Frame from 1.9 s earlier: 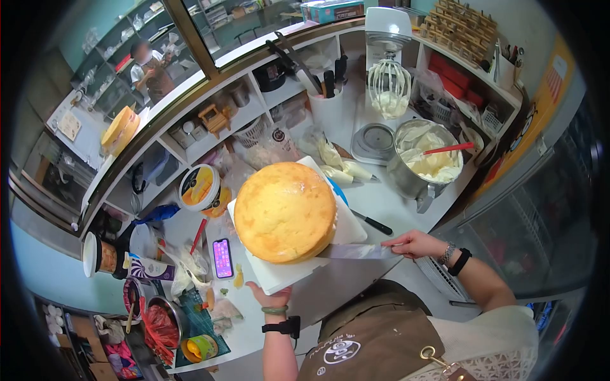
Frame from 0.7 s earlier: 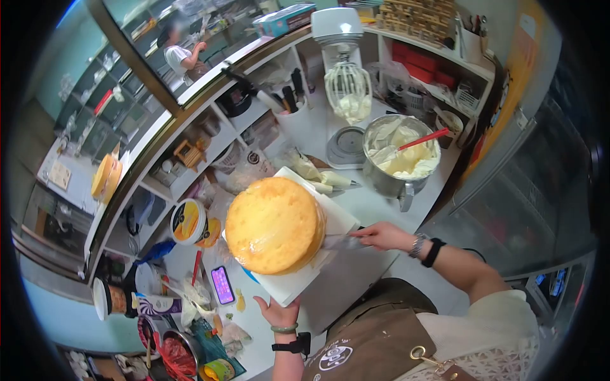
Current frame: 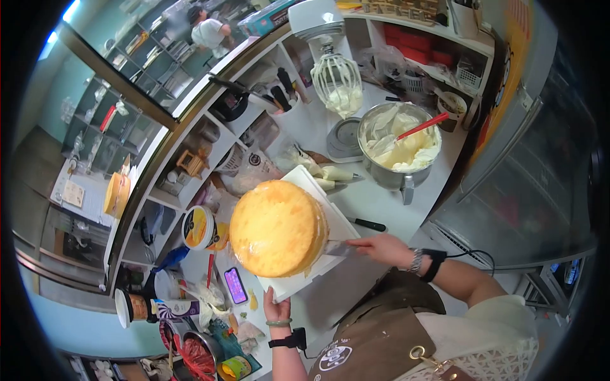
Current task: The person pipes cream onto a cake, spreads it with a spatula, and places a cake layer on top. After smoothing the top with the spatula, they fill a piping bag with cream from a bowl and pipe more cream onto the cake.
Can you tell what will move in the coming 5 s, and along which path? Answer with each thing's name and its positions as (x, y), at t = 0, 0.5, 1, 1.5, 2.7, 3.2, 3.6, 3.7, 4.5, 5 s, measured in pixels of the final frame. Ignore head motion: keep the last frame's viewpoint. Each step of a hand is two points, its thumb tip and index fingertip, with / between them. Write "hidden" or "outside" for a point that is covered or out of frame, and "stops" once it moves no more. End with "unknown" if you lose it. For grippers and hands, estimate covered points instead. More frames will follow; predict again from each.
round layered sponge cake: (278, 229) (279, 233) (278, 236) (277, 236) (271, 241) (275, 240) (277, 239) (276, 239) (273, 241) (269, 243)
white square cake board: (291, 235) (295, 242) (294, 244) (295, 242) (293, 244) (290, 247) (290, 246) (290, 246) (287, 248) (283, 250)
long metal icing spatula: (340, 248) (413, 247) (378, 259) (370, 260) (372, 248) (362, 241) (342, 232) (340, 232) (340, 220) (350, 212)
left hand: (269, 289)/(268, 281) (310, 285)/(271, 288) (303, 283)/(257, 290) (297, 282)/(251, 289) (288, 287)/(284, 270) (250, 258)/(238, 228) (240, 247)/(234, 239) (240, 248)/(237, 242) (282, 252)/(266, 223) (216, 274)/(231, 273)
right hand: (361, 251)/(350, 242) (414, 254)/(406, 247) (409, 260)/(397, 258) (400, 260)/(389, 259) (408, 254)/(401, 247) (403, 246)/(395, 238) (372, 240)/(365, 228) (371, 239)/(364, 226) (383, 226)/(361, 221) (390, 236)/(380, 223)

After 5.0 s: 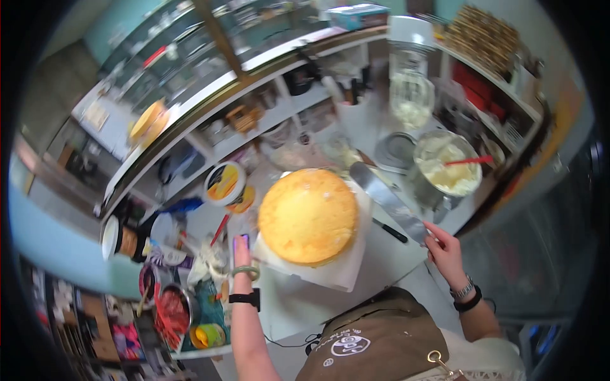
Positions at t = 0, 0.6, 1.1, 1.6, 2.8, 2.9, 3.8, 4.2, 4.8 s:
long metal icing spatula: (398, 210) (341, 229) (308, 313) (326, 278) (321, 322) (324, 319) (357, 303) (374, 305) (421, 243)
small wiping cloth: (238, 307) (238, 307) (239, 307) (259, 316) (278, 322) (271, 326) (297, 290) (295, 288) (292, 285)
left hand: (235, 233)/(248, 238) (262, 285)/(250, 278) (238, 309)/(232, 304) (243, 308)/(248, 309) (275, 325)/(276, 315) (268, 328)/(268, 319) (289, 289)/(283, 276) (309, 267)/(304, 258) (316, 286)/(295, 280)
right hand: (426, 241)/(421, 227) (371, 267)/(365, 249) (332, 314)/(326, 311) (345, 291)/(345, 290) (350, 324)/(343, 322) (358, 318)/(353, 320) (389, 306)/(385, 307) (404, 309)/(400, 309) (440, 267)/(438, 260)

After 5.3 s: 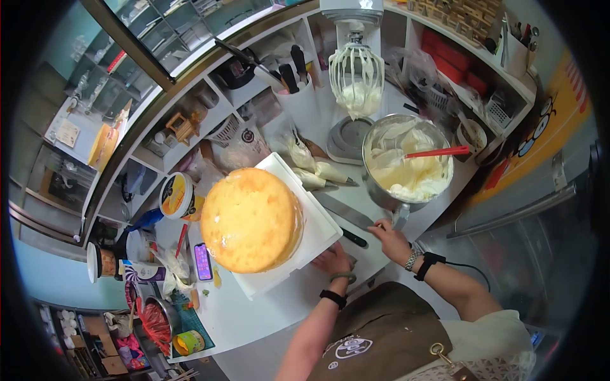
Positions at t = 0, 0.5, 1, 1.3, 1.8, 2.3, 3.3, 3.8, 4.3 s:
round layered sponge cake: (252, 221) (250, 220) (249, 222) (247, 233) (235, 250) stops
white square cake board: (270, 229) (267, 227) (267, 230) (263, 239) (251, 256) (254, 259) stops
blue cake turntable: (209, 264) (224, 269) (213, 268) (209, 270) (201, 281) (201, 281) hidden hidden hidden
small wiping cloth: (345, 260) (328, 255) stops
clear plastic piping bag: (179, 275) (179, 275) (179, 275) (179, 275) (179, 275) (181, 277) outside (404, 339) (403, 287)
left hand: (336, 243)/(313, 242) (240, 293)/(256, 278) (230, 264)/(243, 255) (231, 269)/(242, 263) (212, 296)/(218, 298) (190, 294)/(176, 291) outside (386, 350)/(400, 343) (358, 295)/(377, 294)
right hand: (384, 238)/(372, 231) (342, 229)/(337, 221) (324, 210)/(312, 207) (321, 232)/(311, 225) (306, 252)/(301, 241) (342, 271)/(340, 262) outside (427, 367)/(418, 358) (446, 268)/(435, 272)

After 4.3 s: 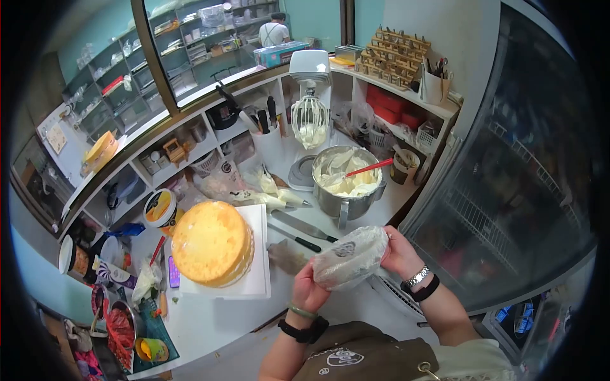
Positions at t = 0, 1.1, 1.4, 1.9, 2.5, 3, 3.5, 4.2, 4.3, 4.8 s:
clear plastic piping bag: (350, 258) (301, 264) (297, 263) (298, 268) (302, 265) (320, 236) (301, 247) (306, 241) (312, 234) (308, 246)
red silicone spatula: (367, 169) (360, 179) (334, 167) (380, 153) (357, 201) (361, 222) (363, 181) (360, 192) (363, 203) (375, 201)
left hand: (311, 258)/(326, 252) (304, 252)/(308, 244) (309, 258)/(311, 247) (307, 269)/(307, 253) (306, 256)/(307, 243) (303, 220)/(320, 211) (290, 232)/(306, 223) (291, 222)/(306, 215) (291, 213)/(310, 206) (294, 225)/(310, 216)
right hand: (378, 228)/(369, 230) (378, 176)/(378, 174) (340, 157)/(341, 158) (382, 149)/(386, 145) (360, 201)/(359, 201) (389, 227)/(371, 212) (387, 182)/(371, 176) (366, 199)/(360, 189) (374, 210)/(362, 197) (409, 191)/(381, 183)

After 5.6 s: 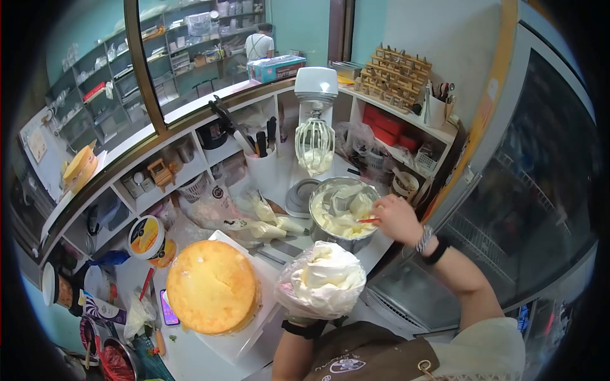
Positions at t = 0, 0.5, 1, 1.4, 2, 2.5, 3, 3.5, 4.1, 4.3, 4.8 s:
clear plastic piping bag: (321, 281) (356, 289) (400, 272) (391, 270) (401, 254) (412, 224) (399, 218) (469, 231) (402, 250) (390, 248) (365, 303)
red silicone spatula: (368, 221) (380, 195) stops
left hand: (304, 270)/(320, 258) (343, 288)/(344, 273) (364, 277)/(358, 282) (365, 263)/(358, 270) (394, 250)/(400, 231) (473, 226)/(480, 214) (459, 222)/(464, 209) (335, 222)/(329, 221) (398, 277)/(383, 257) (378, 297)/(382, 281) (262, 350)/(250, 332)
right hand: (376, 225)/(375, 220) (402, 274)/(389, 271) (436, 259)/(434, 252) (404, 266)/(400, 242) (416, 271)/(415, 224) (407, 226)/(423, 201) (403, 204)/(410, 201) (458, 227)/(466, 212) (414, 264)/(387, 237) (379, 275)/(357, 261) (393, 283)/(380, 265)

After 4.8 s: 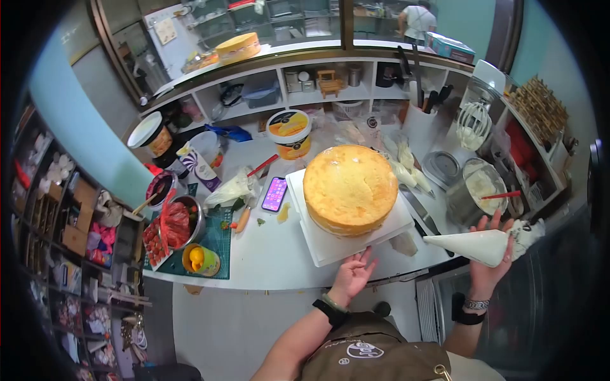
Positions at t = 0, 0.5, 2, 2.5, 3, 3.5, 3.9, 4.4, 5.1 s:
clear plastic piping bag: (486, 246) (455, 252) (409, 241) (435, 248) (422, 237) (420, 241) (408, 251) (436, 257) (444, 246)
left hand: (360, 264)/(358, 244) (299, 238)/(324, 233) (309, 226)/(329, 228) (275, 213)/(298, 208) (294, 230)/(311, 221) (309, 226)/(312, 214) (295, 224)/(307, 220) (280, 216)/(299, 210) (290, 222)/(320, 219)
right hand: (510, 238)/(511, 217) (489, 240)/(478, 240) (408, 229)/(402, 233) (433, 235)/(421, 239) (426, 224)/(414, 229) (423, 229)/(413, 235) (414, 235)/(405, 241) (437, 245)/(425, 240) (455, 232)/(446, 223)

